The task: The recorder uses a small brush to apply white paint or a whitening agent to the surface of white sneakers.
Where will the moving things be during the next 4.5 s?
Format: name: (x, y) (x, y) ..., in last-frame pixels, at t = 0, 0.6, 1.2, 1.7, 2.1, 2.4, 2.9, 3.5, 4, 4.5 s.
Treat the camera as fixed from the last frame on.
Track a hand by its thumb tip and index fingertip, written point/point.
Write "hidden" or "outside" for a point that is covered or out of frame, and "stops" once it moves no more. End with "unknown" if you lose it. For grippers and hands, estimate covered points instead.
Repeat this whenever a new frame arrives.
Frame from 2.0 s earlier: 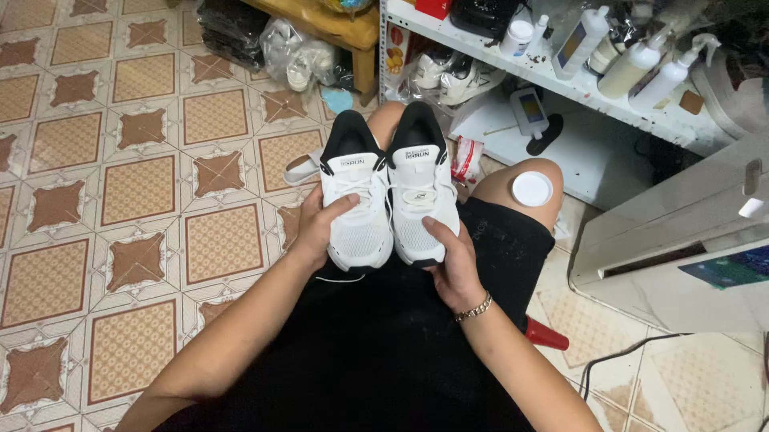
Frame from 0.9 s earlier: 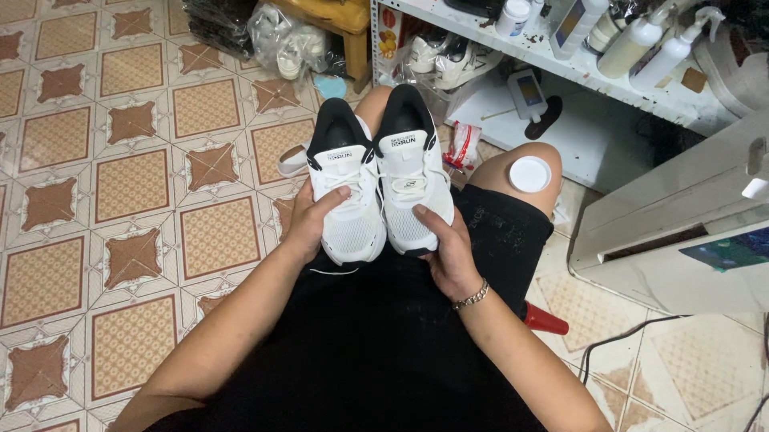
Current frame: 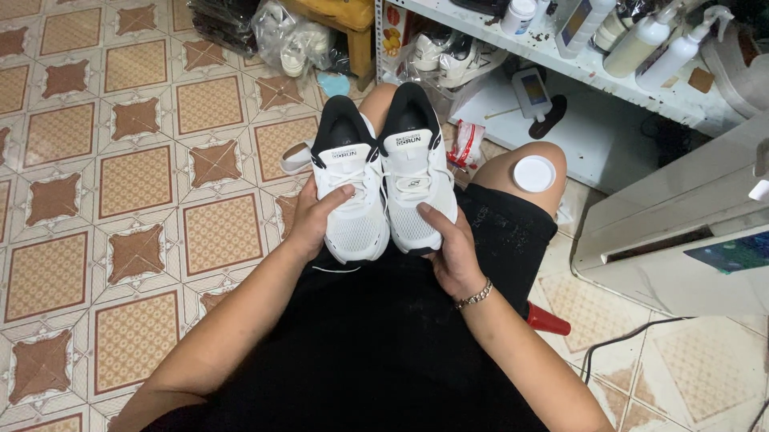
white sneaker with black lining: (350, 185) (350, 185) (348, 187) (350, 188) (277, 158) (218, 220) (256, 259) hidden hidden hidden
white sneaker with black lining: (417, 173) (416, 174) (415, 176) (417, 175) (419, 179) (419, 184) (426, 183) (439, 179) (386, 168) (434, 135)
left hand: (349, 188)/(347, 168) (348, 189)/(347, 169) (348, 192)/(337, 171) (350, 192)/(345, 168) (263, 169)/(270, 145) (217, 219)/(213, 211) (231, 255)/(244, 256) (436, 101)/(466, 108) (431, 129)/(450, 144) (402, 93)/(424, 99)
right hand: (423, 207)/(420, 189) (424, 207)/(418, 192) (422, 208)/(417, 191) (423, 208)/(419, 191) (431, 213)/(424, 197) (431, 218)/(424, 203) (434, 218)/(429, 207) (447, 237)/(451, 205) (544, 292)/(539, 288) (508, 329)/(516, 344)

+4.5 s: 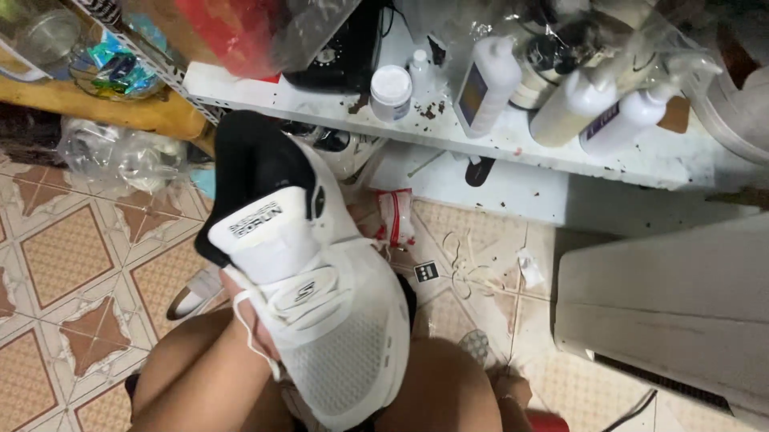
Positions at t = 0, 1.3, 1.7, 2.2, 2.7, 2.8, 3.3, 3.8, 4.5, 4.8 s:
white sneaker with black lining: (310, 270) (317, 260) (318, 262) (324, 260) (334, 261) (341, 270) (355, 314) (349, 309) (342, 313) (340, 313)
small blue paintbrush: hidden (465, 88) (457, 76) (466, 74) (552, 157) (566, 216) outside outside outside outside
left hand: (237, 228)/(278, 219) (222, 212)/(301, 192) (217, 208)/(300, 204) (227, 213)/(309, 206) (235, 212)/(315, 191) (248, 215)/(328, 195) (282, 242)/(357, 233) (284, 247)/(339, 233) (273, 252)/(330, 231) (276, 254)/(332, 244)
right hand: (496, 367)/(509, 377) (420, 83)/(426, 77) (409, 77)/(417, 73) (415, 70)/(422, 68) (512, 146)/(515, 142) (540, 211)/(532, 211) outside outside outside (363, 431)/outside

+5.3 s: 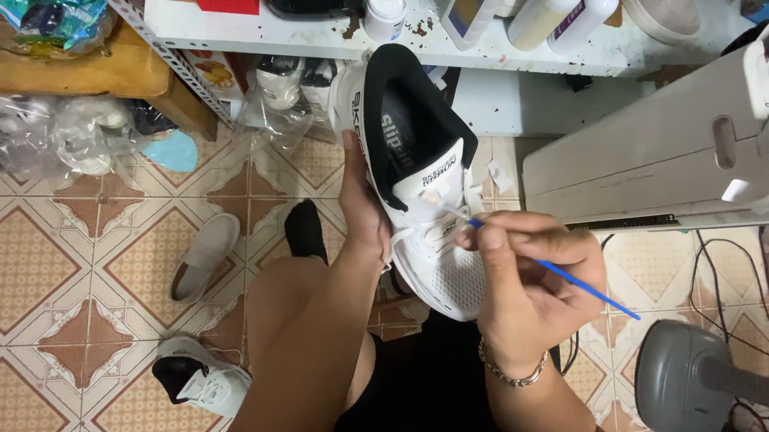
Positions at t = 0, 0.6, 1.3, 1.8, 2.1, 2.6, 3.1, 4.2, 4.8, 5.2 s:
white sneaker with black lining: (415, 184) (415, 185) (414, 186) (416, 186) (417, 188) (395, 168) (416, 180) (415, 175) (437, 194) (434, 206)
small blue paintbrush: (531, 257) (540, 249) (536, 253) (533, 256) (539, 255) (636, 83) outside outside (657, 187) (557, 253)
left hand: (348, 136)/(390, 116) (349, 138)/(391, 120) (348, 137)/(391, 115) (350, 137)/(393, 120) (346, 136)/(389, 113) (310, 146)/(361, 113) (321, 136)/(371, 115) (322, 136)/(366, 117) (352, 136)/(414, 115) (359, 144)/(410, 131)
right hand: (502, 230)/(527, 246) (501, 220)/(526, 237) (491, 225)/(525, 238) (502, 227)/(529, 245) (511, 225)/(536, 243) (584, 67)/(622, 69) outside outside (647, 186)/(664, 180) (525, 233)/(556, 242)

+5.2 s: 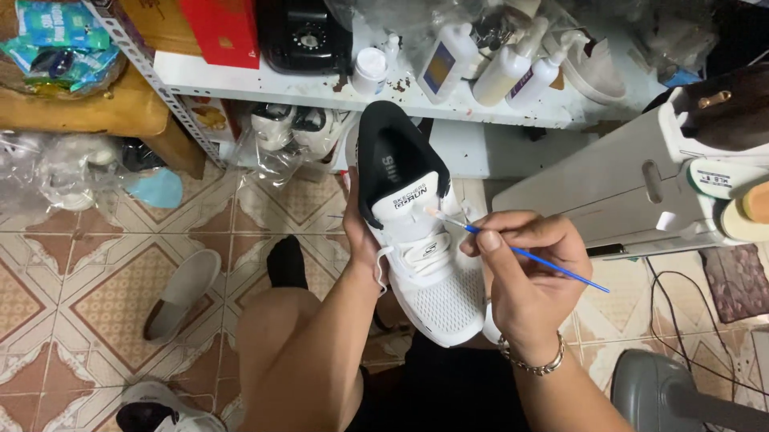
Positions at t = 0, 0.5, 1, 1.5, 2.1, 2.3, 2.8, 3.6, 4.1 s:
small blue paintbrush: (517, 250) (506, 249) (515, 253) (498, 266) (509, 264) (508, 263) (526, 276) (494, 276) (497, 280)
right hand: (491, 236)/(515, 241) (479, 232)/(504, 242) (485, 235)/(509, 248) (473, 244)/(498, 251) (479, 245)/(503, 256) (475, 244)/(499, 253) (495, 247)/(520, 265) (456, 254)/(481, 262) (461, 253)/(490, 264)

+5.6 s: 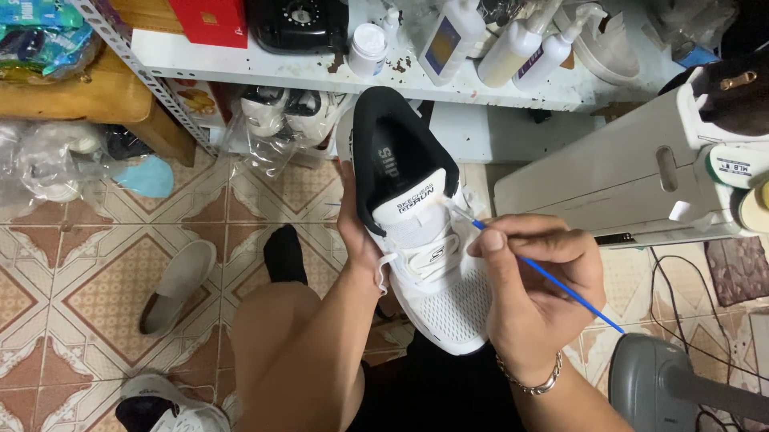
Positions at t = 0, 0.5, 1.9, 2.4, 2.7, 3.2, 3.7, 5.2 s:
right hand: (493, 239)/(520, 256) (486, 242)/(517, 257) (495, 239)/(524, 251) (508, 241)/(538, 258) (509, 236)/(538, 251) (502, 244)/(533, 259) (510, 238)/(536, 258) (495, 251)/(526, 263)

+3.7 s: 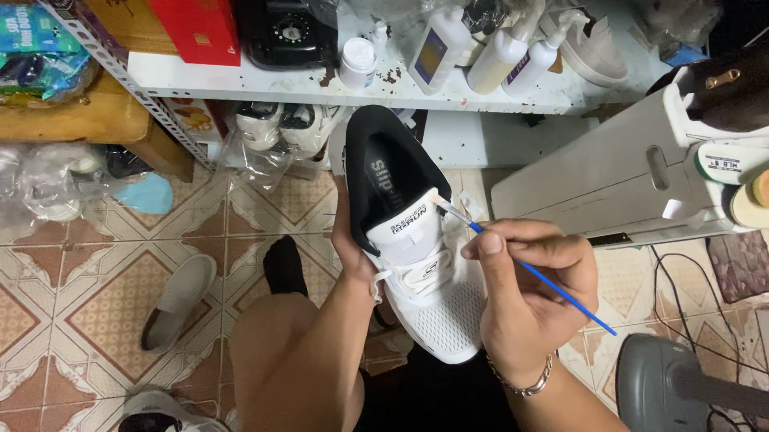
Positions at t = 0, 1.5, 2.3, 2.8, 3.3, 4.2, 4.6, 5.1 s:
small blue paintbrush: (521, 264) (513, 277) (517, 286) (514, 293) (513, 294) (523, 297) (517, 297) (519, 302)
right hand: (493, 241)/(519, 260) (481, 255)/(510, 265) (486, 262)/(516, 275) (481, 267)/(511, 285) (480, 271)/(508, 287) (483, 262)/(512, 280) (481, 263)/(511, 283) (476, 271)/(508, 289)

